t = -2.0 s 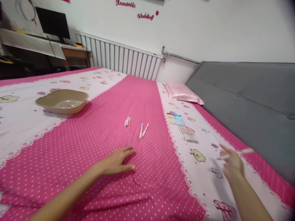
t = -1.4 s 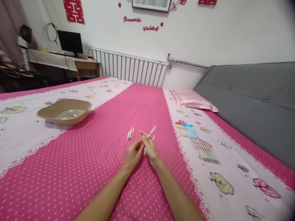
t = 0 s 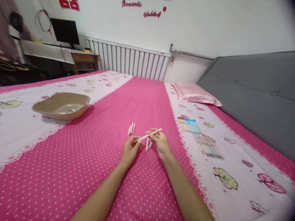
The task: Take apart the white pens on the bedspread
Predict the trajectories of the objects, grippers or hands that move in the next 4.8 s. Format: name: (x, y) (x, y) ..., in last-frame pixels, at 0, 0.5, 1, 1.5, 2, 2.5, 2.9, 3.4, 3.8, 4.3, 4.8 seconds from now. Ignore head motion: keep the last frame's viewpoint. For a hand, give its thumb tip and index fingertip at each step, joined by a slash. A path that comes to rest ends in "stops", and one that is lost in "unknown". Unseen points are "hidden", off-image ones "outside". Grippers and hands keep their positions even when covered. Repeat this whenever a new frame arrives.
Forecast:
white pen: (149, 135) (150, 135) (150, 134) (150, 134) (151, 134) (147, 137) (153, 128) (141, 130) stops
white pen: (147, 144) (147, 144) (147, 144) (147, 144) (147, 144) (147, 144) (147, 144) (147, 144) (147, 144) (148, 140) (150, 134)
left hand: (142, 141)/(142, 140) (144, 142)/(141, 138) (140, 138)/(141, 142) (138, 137)/(141, 149) (142, 140)/(142, 144) (140, 139)/(142, 147) (135, 136)/(135, 138) (139, 137)/(139, 129) (139, 146)/(141, 143) (149, 148)/(144, 150) (144, 142)/(145, 145)
right hand: (150, 133)/(152, 130) (151, 133)/(153, 129) (151, 133)/(153, 128) (150, 133)/(153, 128) (151, 133)/(153, 127) (151, 133)/(151, 135) (155, 130)/(154, 128) (147, 136)/(148, 126) (153, 138)/(155, 136) (147, 139)/(148, 144) (148, 133)/(149, 137)

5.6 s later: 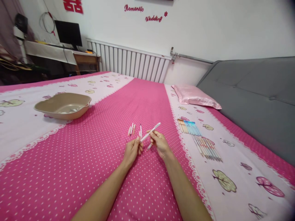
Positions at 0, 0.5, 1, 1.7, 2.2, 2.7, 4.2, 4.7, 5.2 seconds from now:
white pen: (150, 132) (150, 132) (150, 131) (151, 131) (154, 131) (147, 131) (142, 133) stops
white pen: (150, 145) (150, 145) (150, 145) (150, 145) (150, 145) (150, 145) (149, 135) stops
left hand: (140, 138)/(143, 145) (140, 138)/(143, 147) (142, 139)/(142, 144) (141, 138)/(143, 145) (139, 137)/(142, 146) (138, 137)/(136, 135) (145, 144)/(141, 141) (145, 142)/(146, 146) (144, 141)/(142, 138)
right hand: (150, 133)/(147, 132) (149, 133)/(147, 133) (149, 132)/(146, 132) (150, 131)/(148, 131) (160, 127)/(158, 128) (147, 135)/(144, 138) (147, 135)/(148, 136) (148, 135)/(148, 135) (150, 133)/(148, 131)

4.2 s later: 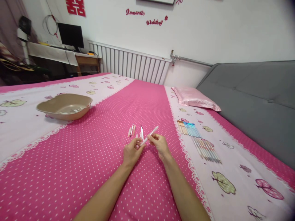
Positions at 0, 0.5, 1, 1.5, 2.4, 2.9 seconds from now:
left hand: (145, 145)/(141, 142) (145, 143)/(146, 147) (144, 142)/(142, 139) (138, 137)/(142, 146) (143, 140)/(142, 141) (144, 142)/(141, 138)
right hand: (147, 136)/(148, 137) (148, 136)/(148, 136) (150, 134)/(148, 133) stops

